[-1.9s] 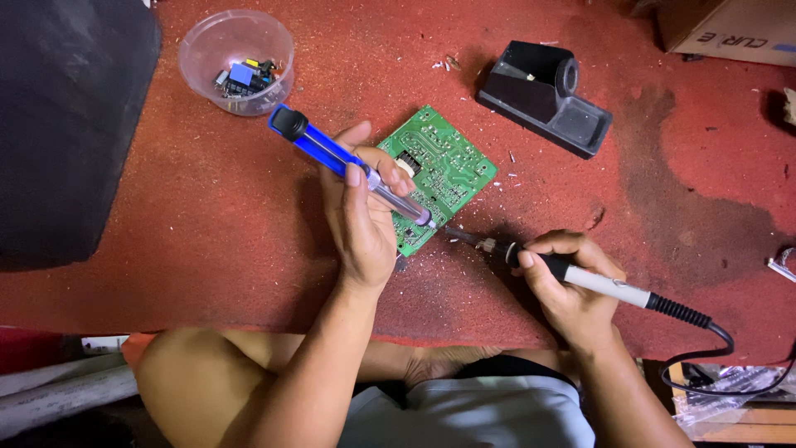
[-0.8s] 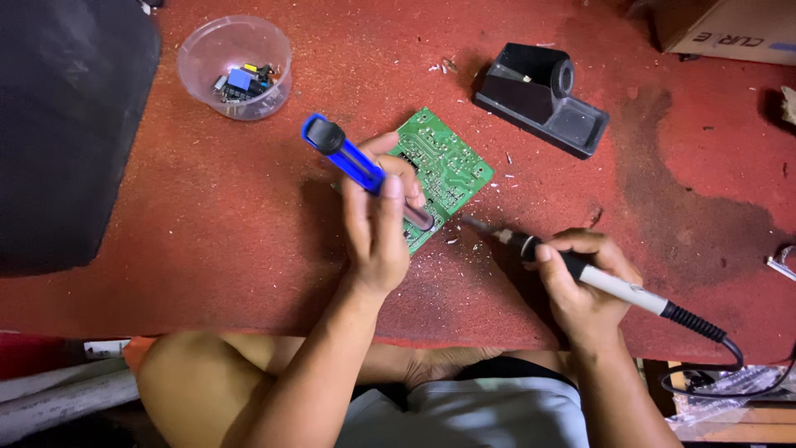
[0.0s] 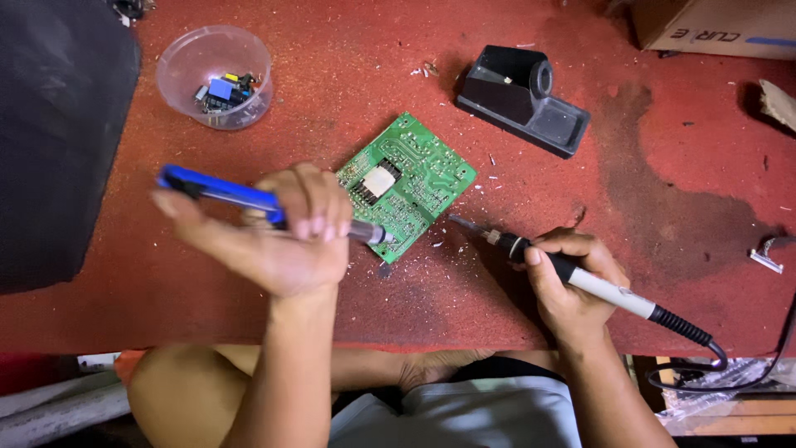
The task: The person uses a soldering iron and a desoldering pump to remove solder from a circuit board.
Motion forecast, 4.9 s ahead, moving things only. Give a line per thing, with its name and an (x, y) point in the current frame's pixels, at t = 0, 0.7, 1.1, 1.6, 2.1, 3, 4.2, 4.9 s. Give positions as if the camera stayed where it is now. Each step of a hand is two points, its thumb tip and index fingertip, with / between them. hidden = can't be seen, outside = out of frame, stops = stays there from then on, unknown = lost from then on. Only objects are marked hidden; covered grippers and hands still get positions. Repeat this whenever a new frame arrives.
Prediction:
blue and silver desoldering pump: (281, 209) (321, 191) (329, 196) (334, 196) (386, 195) (331, 164) (302, 195) (305, 187)
black and white soldering iron: (572, 275) (543, 282) (542, 284) (541, 285) (576, 272) (571, 282) (538, 291) (536, 297)
left hand: (169, 211)/(297, 239) (284, 183)/(314, 135) (294, 186)/(320, 136) (302, 186)/(329, 138) (419, 203)/(416, 166) (319, 146)/(336, 118) (260, 155)/(281, 111) (254, 155)/(286, 115)
right hand: (532, 247)/(543, 250) (499, 263)/(509, 262) (497, 266)/(507, 261) (496, 266)/(506, 261) (546, 248)/(552, 247) (529, 257)/(542, 256) (491, 270)/(503, 269) (487, 275)/(499, 271)

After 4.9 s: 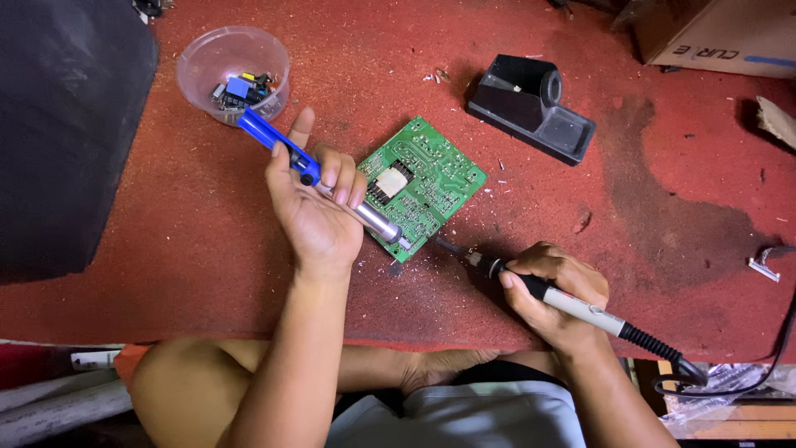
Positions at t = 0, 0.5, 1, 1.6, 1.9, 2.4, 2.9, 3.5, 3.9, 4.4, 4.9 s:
blue and silver desoldering pump: (323, 182) (324, 181) (324, 180) (331, 181) (337, 177) (341, 177) (343, 177) (355, 175) (449, 199) (357, 175) (319, 190)
black and white soldering iron: (547, 294) (545, 294) (545, 295) (545, 296) (545, 295) (547, 294) (545, 294) (548, 292) (582, 285) (571, 290) (554, 290)
left hand: (276, 149)/(308, 111) (279, 148)/(312, 114) (280, 148)/(313, 113) (283, 149)/(320, 117) (291, 149)/(330, 118) (300, 148)/(340, 117) (303, 148)/(345, 120) (330, 159)/(367, 126) (453, 200)/(449, 144) (297, 166)/(372, 145) (267, 151)/(298, 114)
right hand: (499, 272)/(511, 269) (499, 272)/(509, 270) (498, 273)/(508, 270) (499, 274)/(511, 270) (500, 272)/(510, 270) (500, 273)/(508, 269) (500, 273)/(510, 268) (502, 270)/(513, 267) (541, 260)/(553, 258) (527, 265)/(539, 266) (508, 269)/(520, 268)

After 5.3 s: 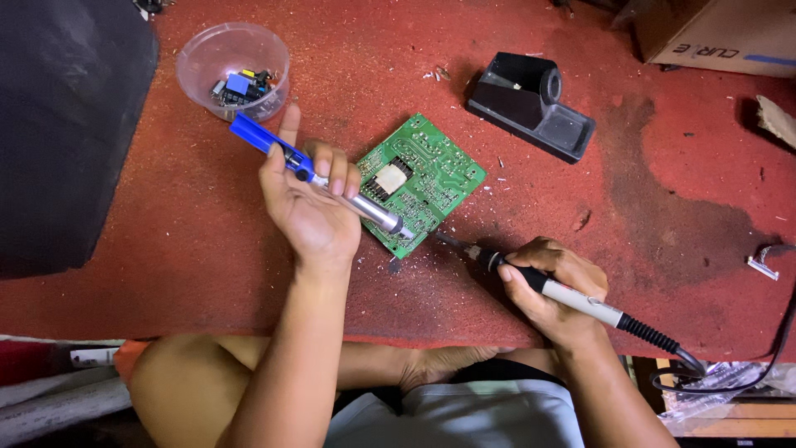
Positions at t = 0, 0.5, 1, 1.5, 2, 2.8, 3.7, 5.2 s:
blue and silver desoldering pump: (320, 178) (323, 176) (335, 175) (348, 175) (406, 169) (343, 171) (327, 195) (344, 174)
black and white soldering iron: (545, 286) (545, 289) (542, 292) (542, 292) (565, 288) (552, 288) (548, 288) (544, 290)
left hand: (274, 151)/(295, 109) (281, 151)/(303, 111) (296, 151)/(318, 111) (323, 155)/(347, 113) (438, 183)/(433, 135) (303, 150)/(331, 111) (229, 166)/(313, 197) (310, 156)/(343, 120)
right hand: (500, 266)/(512, 262) (499, 268)/(511, 264) (495, 271)/(506, 265) (498, 270)/(509, 265) (523, 262)/(535, 261) (507, 269)/(520, 264) (504, 268)/(515, 265) (499, 270)/(510, 266)

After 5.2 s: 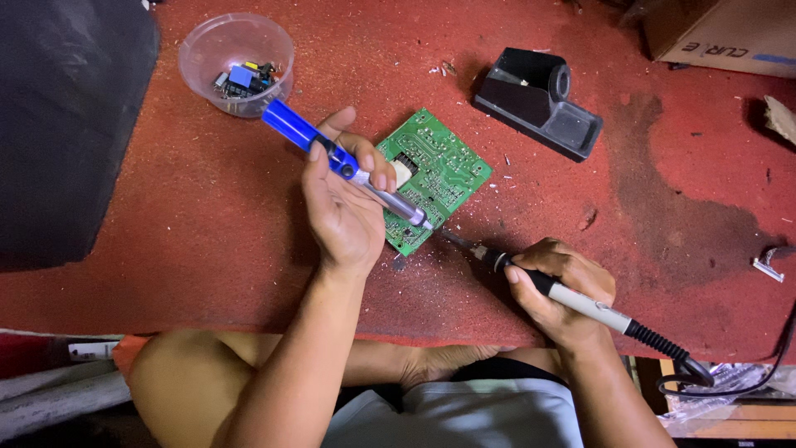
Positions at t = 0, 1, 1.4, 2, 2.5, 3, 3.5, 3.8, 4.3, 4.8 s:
blue and silver desoldering pump: (350, 168) (357, 174) (357, 175) (312, 183) (306, 183) (353, 141) (360, 137) (364, 137) (370, 137) (375, 138)
black and white soldering iron: (551, 289) (554, 291) (555, 292) (551, 300) (528, 290) (549, 269) (540, 265) stops
green circuit board: (417, 178) (417, 178) (417, 178) (417, 178) (418, 158) (424, 152) stops
left hand: (316, 149)/(349, 112) (330, 157)/(358, 118) (330, 158)/(357, 119) (260, 158)/(284, 137) (249, 160)/(271, 134) (313, 112)/(343, 88) (329, 109)/(354, 89) (335, 109)/(361, 90) (344, 112)/(371, 92) (352, 117)/(375, 94)
right hand: (505, 267)/(516, 264) (510, 269)/(520, 267) (511, 270)/(521, 268) (502, 285)/(515, 279) (482, 280)/(493, 265) (511, 248)/(527, 237) (500, 246)/(514, 237) (499, 247)/(511, 237) (496, 252)/(508, 238) (496, 254)/(509, 240)

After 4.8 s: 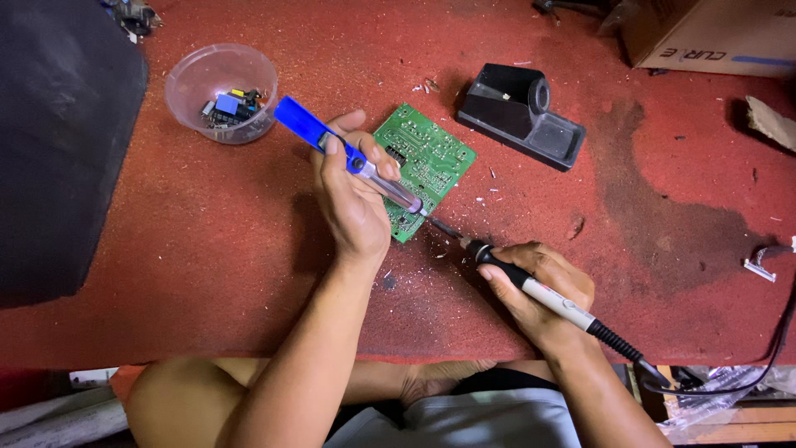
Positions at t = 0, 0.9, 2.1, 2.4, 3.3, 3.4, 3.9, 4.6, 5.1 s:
blue and silver desoldering pump: (357, 162) (382, 147) (320, 159) (353, 174) (356, 194) (347, 195) (351, 222) (359, 238) (350, 230)
black and white soldering iron: (526, 284) (556, 279) (540, 281) (553, 291) (537, 210) (498, 200) (452, 186) (456, 195) (454, 180)
green circuit board: (408, 169) (408, 169) (408, 169) (407, 171) (406, 149) (401, 150) (396, 159) (399, 169) (396, 168)
left hand: (332, 143)/(355, 119) (405, 137)/(402, 108) (266, 128)/(310, 118) (402, 165)/(392, 177) (376, 177)/(375, 180) (367, 180)/(367, 182) (368, 201)/(366, 196) (383, 207)/(375, 208) (368, 204)/(368, 200)
right hand: (484, 269)/(495, 255) (513, 254)/(532, 244) (494, 263)/(509, 252) (510, 271)/(522, 262) (480, 194)/(507, 160) (447, 184)/(471, 148) (415, 176)/(442, 138) (414, 188)/(440, 152) (406, 176)/(438, 133)

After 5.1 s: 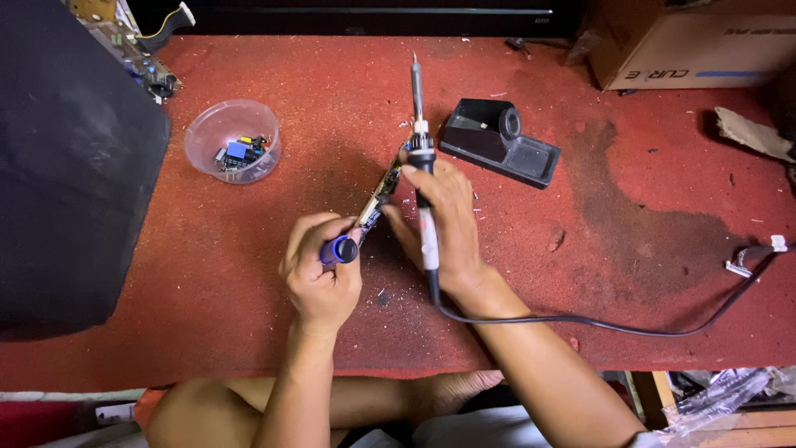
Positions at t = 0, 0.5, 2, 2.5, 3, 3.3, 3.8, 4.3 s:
black and white soldering iron: (424, 202) (417, 220) (414, 223) (412, 225) (412, 220) (406, 215) (414, 216) (416, 226)
right hand: (384, 201)/(403, 163) (385, 206)/(391, 184) (387, 212)/(391, 194) (391, 215)/(387, 196) (386, 207)/(388, 189) (382, 212)/(385, 186) (384, 209)/(388, 186) (382, 212)/(387, 203)

